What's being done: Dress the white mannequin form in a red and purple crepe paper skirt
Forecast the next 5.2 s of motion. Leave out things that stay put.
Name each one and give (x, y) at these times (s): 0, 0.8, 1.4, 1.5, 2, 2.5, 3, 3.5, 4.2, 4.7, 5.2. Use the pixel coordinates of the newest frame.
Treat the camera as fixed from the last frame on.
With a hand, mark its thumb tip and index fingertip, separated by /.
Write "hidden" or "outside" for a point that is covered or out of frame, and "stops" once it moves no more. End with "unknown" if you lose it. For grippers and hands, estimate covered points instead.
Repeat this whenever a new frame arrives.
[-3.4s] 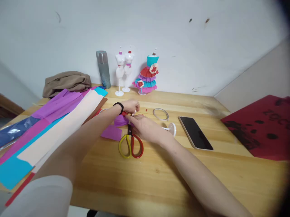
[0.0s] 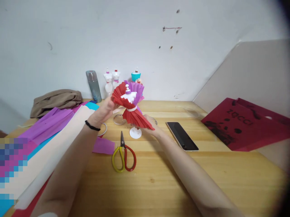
white mannequin in red and purple paper dress: (131, 109) (133, 106) (134, 106) (134, 106) (133, 105) (134, 106) (133, 106) (134, 105) (137, 105) stops
left hand: (113, 100)/(127, 91) (141, 105)/(137, 103) (141, 106)/(138, 103) (141, 106)/(138, 103) (141, 105)/(138, 105) (140, 110)/(138, 105) (140, 109)/(137, 102) (132, 104)/(137, 100) (131, 105)/(135, 105) (128, 108)/(134, 109) (136, 117)/(139, 114)
right hand: (132, 123)/(133, 126) (145, 112)/(142, 115) (141, 117)/(144, 121) (141, 117)/(144, 121) (141, 120)/(143, 122) (142, 122)/(141, 122) (146, 118)/(144, 118) (143, 109)/(141, 102) (136, 107)/(136, 100) stops

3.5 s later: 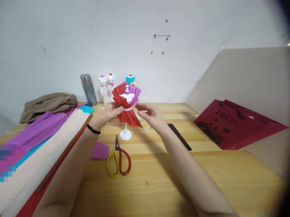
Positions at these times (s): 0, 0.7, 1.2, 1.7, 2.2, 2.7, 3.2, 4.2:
left hand: (125, 107)/(130, 103) (124, 108)/(128, 108) (122, 111)/(128, 112) (130, 120)/(132, 117) (125, 119)/(123, 117) (137, 108)/(135, 107) (128, 104)/(127, 103) (130, 107)/(129, 103)
right hand: (136, 111)/(134, 105) (129, 110)/(130, 103) (129, 111)/(128, 104) (130, 110)/(130, 104) (130, 110)/(131, 101) (129, 113)/(133, 98) (133, 119)/(130, 110) (148, 123)/(146, 123)

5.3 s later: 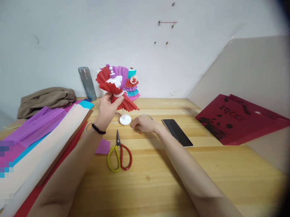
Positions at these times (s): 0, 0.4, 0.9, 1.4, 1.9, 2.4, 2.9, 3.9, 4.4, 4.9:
white mannequin in red and purple paper dress: (118, 93) (121, 97) (130, 102) (133, 103) (131, 102) (130, 101) (130, 102) (131, 97) stops
left hand: (124, 96)/(121, 92) (127, 99)/(124, 95) (133, 105)/(132, 94) (135, 107)/(134, 93) (134, 105)/(134, 98) (133, 109)/(134, 104) (134, 118)/(135, 110) (127, 113)/(126, 111) (120, 104)/(120, 103) (122, 100)/(124, 100)

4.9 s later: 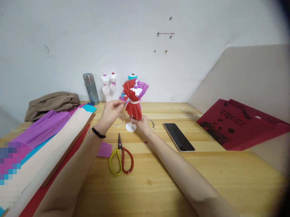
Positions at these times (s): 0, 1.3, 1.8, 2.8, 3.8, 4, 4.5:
wide white tape roll: (150, 124) (148, 124) (149, 123) (147, 132) (143, 127) stops
left hand: (125, 104)/(127, 104) (123, 100)/(124, 104) (138, 115)/(141, 120) (144, 133)/(147, 130) (137, 125)/(139, 122) unknown
right hand: (130, 118)/(131, 118) (157, 126)/(151, 127) (159, 126)/(153, 128) (156, 128)/(153, 130) (146, 130)/(147, 131) (144, 128)/(147, 131) (146, 127)/(148, 131)

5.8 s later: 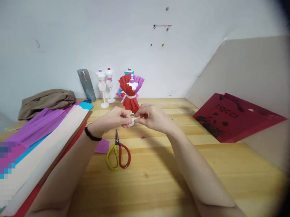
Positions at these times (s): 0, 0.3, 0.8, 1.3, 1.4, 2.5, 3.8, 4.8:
wide white tape roll: (130, 122) (129, 122) (127, 119) (121, 110) (117, 109) (113, 102) (107, 92) (113, 95)
scissors with red and yellow handles: (118, 149) (118, 149) (118, 149) (118, 149) (118, 149) (111, 147) (115, 127) (119, 128)
strip of white tape: hidden hidden hidden (141, 111) (140, 111) (115, 124) (112, 121) (105, 127)
left hand: (133, 123)/(132, 126) (133, 123)/(131, 126) (129, 122)/(129, 125) (112, 112)/(109, 116) (104, 108)/(101, 113) (92, 102)/(92, 105) (86, 89)/(85, 97) (95, 94)/(93, 100)
right hand: (134, 120)/(136, 119) (133, 120)/(134, 119) (138, 118)/(134, 119) (151, 113)/(149, 113) (150, 114)/(149, 114) (118, 151)/(116, 143) (124, 109)/(113, 122) (123, 110)/(116, 123)

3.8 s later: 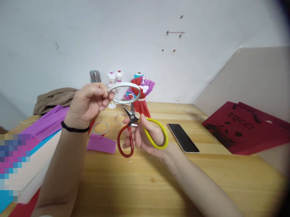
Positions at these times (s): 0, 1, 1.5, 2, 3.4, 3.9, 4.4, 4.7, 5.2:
wide white tape roll: (125, 93) (130, 96) (129, 96) (135, 102) (136, 101) (135, 98) (139, 101) (136, 101) (140, 105)
scissors with red and yellow handles: (137, 127) (139, 128) (110, 169) (112, 169) (112, 169) (112, 169) (112, 169) (112, 169) (112, 166)
strip of white tape: (126, 121) (118, 127) (118, 127) (124, 137) (143, 144) hidden hidden hidden hidden
left hand: (105, 89)/(104, 97) (113, 94)/(111, 100) (115, 89)/(110, 98) (121, 100)/(119, 103) (121, 101)/(119, 103) (116, 97)/(115, 101) (121, 100)/(120, 104) (120, 100)/(117, 103) (129, 104)/(124, 108)
right hand: (138, 110)/(125, 122) (137, 112)/(128, 123) (110, 181)/(110, 172) (132, 144)/(125, 139) (154, 142)/(153, 140) unknown

